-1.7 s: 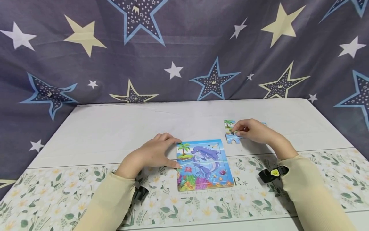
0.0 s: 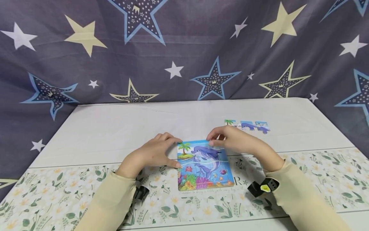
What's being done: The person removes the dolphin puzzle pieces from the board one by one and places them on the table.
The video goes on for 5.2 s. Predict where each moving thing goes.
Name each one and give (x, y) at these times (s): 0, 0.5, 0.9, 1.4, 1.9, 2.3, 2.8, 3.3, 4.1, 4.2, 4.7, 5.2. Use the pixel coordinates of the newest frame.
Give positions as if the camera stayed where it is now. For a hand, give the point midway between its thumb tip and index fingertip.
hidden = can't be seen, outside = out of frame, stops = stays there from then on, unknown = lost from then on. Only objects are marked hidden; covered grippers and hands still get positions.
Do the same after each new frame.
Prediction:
right hand: (205, 142) (200, 152) (199, 157) (198, 158) (198, 157) (198, 156) (198, 156) (197, 156) (199, 151) (198, 151) (196, 155) (195, 163)

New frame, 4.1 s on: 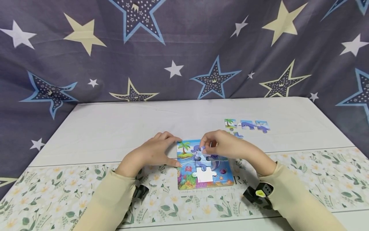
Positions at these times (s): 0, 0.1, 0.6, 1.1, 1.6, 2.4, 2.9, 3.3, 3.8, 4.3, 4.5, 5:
dolphin body puzzle piece: (202, 157) (202, 157) (202, 158) (203, 159) (204, 159) (201, 155) (203, 159) (203, 156) (215, 149) (223, 143) (226, 142) (234, 135)
right hand: (198, 150) (198, 150) (196, 154) (195, 162) (195, 160) (195, 157) (198, 160) (200, 154) (209, 146) (217, 140) (219, 138) (230, 130)

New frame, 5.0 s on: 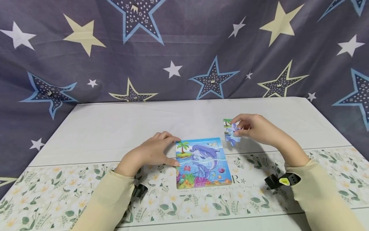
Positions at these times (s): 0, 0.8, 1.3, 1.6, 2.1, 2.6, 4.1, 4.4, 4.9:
dolphin body puzzle piece: (232, 135) (243, 131) (249, 134) stops
right hand: (228, 130) (240, 126) (246, 130) (245, 133) (245, 131) (243, 128) (209, 155) (208, 157) (207, 158)

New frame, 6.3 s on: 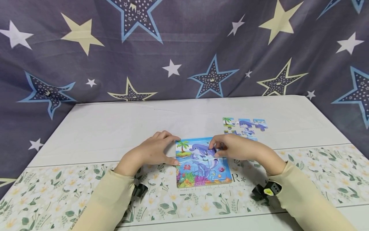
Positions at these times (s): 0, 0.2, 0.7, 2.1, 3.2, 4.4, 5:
light blue water puzzle piece: (216, 157) (216, 156) (213, 157) (230, 142) (256, 134) (269, 136) (267, 138)
right hand: (208, 153) (209, 153) (209, 156) (224, 138) (248, 130) (263, 130) (260, 133)

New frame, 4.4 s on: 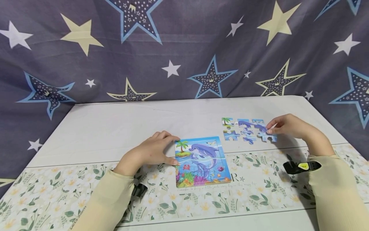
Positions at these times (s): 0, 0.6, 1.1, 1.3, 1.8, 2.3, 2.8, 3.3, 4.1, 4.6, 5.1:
right hand: (262, 130) (259, 133) (259, 133) (260, 133) (251, 130) (233, 134) (217, 141) (203, 151) (187, 165) (184, 170) (182, 171)

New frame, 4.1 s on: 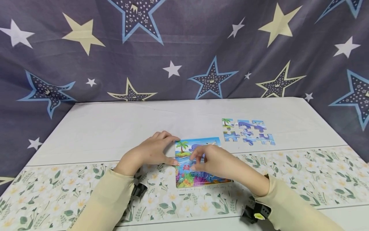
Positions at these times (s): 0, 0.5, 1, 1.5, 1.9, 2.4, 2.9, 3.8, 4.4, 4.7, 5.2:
crab and coral puzzle piece: (186, 175) (186, 175) (186, 175) (186, 175) (186, 173) (187, 172) (187, 172) (191, 171) (204, 164) (211, 163) (220, 156)
right hand: (187, 166) (184, 171) (182, 171) (182, 170) (183, 170) (182, 167) (182, 167) (187, 164) (198, 157) (205, 155) (214, 148)

